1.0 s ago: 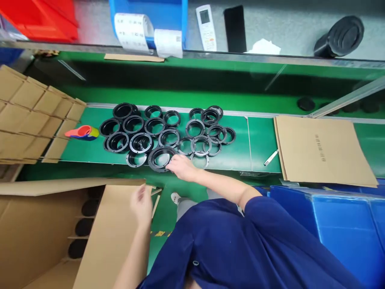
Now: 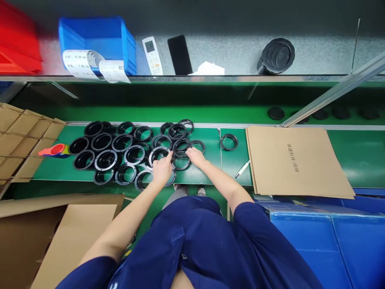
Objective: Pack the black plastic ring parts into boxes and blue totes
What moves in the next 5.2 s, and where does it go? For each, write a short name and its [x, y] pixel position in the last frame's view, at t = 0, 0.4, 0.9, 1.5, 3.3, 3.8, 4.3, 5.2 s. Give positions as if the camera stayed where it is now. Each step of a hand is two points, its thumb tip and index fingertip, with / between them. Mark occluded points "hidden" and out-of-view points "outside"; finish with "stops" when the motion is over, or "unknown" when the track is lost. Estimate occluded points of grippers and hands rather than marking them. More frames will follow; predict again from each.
black plastic ring: [182, 148] [214, 132] [210, 131] stops
black plastic ring: [160, 157] [210, 164] stops
black plastic ring: [177, 131] [177, 131] [179, 132] [230, 156] stops
round louvered vent cover: [276, 113] [276, 113] [276, 113] [276, 113] hidden hidden [197, 141] [192, 147]
left hand: [171, 164]/[172, 154] [209, 175]/[217, 172] [173, 156]/[173, 150] [168, 149]/[171, 147] [150, 174]/[139, 181] unknown
right hand: [189, 156]/[186, 155] [214, 139]/[213, 139] [185, 142]/[181, 137] [228, 162]/[228, 162] unknown

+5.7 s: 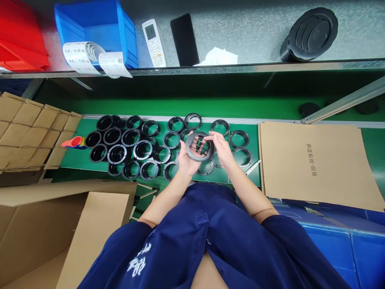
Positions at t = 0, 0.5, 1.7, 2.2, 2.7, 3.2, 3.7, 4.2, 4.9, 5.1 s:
round louvered vent cover: [199, 146] [198, 143] [219, 124] [220, 127] stops
round louvered vent cover: [309, 110] [309, 110] [309, 110] [300, 105] [217, 137] [207, 156] [196, 148] [199, 148] [237, 136] [238, 132]
left hand: [181, 139]/[193, 132] [182, 136]/[193, 130] [181, 148]/[186, 145] [184, 150]/[183, 149] [202, 129]/[210, 133] [193, 141]/[208, 141] [176, 137]/[193, 132] [179, 137]/[198, 133] [197, 139]/[205, 141] [193, 144]/[201, 147]
right hand: [215, 136]/[204, 140] [219, 137]/[206, 137] [206, 126]/[211, 116] [301, 89]/[292, 97] [224, 124]/[217, 121] [203, 136]/[200, 136] [206, 139]/[196, 142] [221, 136]/[205, 137] [228, 140]/[240, 126] [233, 130]/[244, 119]

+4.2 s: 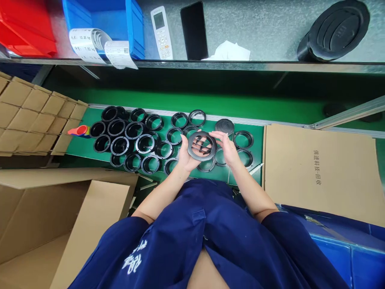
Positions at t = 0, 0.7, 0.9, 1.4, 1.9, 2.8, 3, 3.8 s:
black plastic ring: hidden hidden hidden hidden [183, 150] [58, 224] [102, 195] hidden
round louvered vent cover: [224, 127] [224, 127] [224, 127] [224, 127] [187, 148] [73, 217] [110, 192] [130, 183]
round louvered vent cover: [202, 146] [241, 137] [242, 133] [250, 133] hidden hidden hidden hidden
left hand: [182, 134]/[202, 132] [200, 137]/[208, 140] [196, 142]/[204, 145] [217, 144]/[216, 145] [176, 150]/[174, 141] [74, 219]/[57, 215] [110, 198]/[100, 189] [127, 188]/[123, 184]
right hand: [225, 137]/[208, 135] [232, 140]/[246, 127] [238, 130]/[250, 120] [227, 134]/[236, 116] [188, 158]/[181, 132] [94, 209]/[90, 200] [108, 199]/[108, 195] [100, 200]/[99, 200]

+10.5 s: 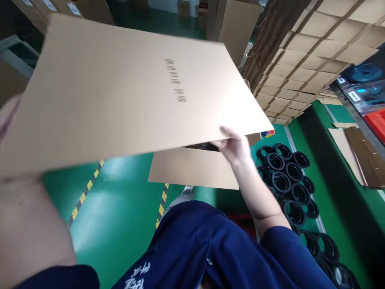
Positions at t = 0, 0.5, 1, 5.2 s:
flat printed cardboard sheet: [141, 96] [199, 103] [201, 115] hidden
right hand: [220, 128]/[220, 126] [232, 105]/[229, 99] [221, 109]/[216, 106] [226, 140]/[224, 142]

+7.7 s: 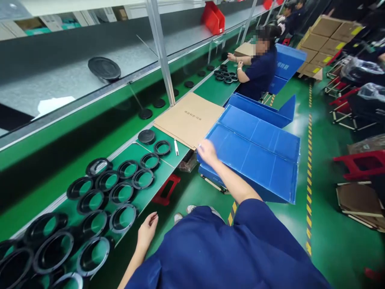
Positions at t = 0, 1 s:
closed blue tote box: [256, 153] [246, 147]
left hand: [158, 218]/[158, 215] [204, 141]/[201, 136]

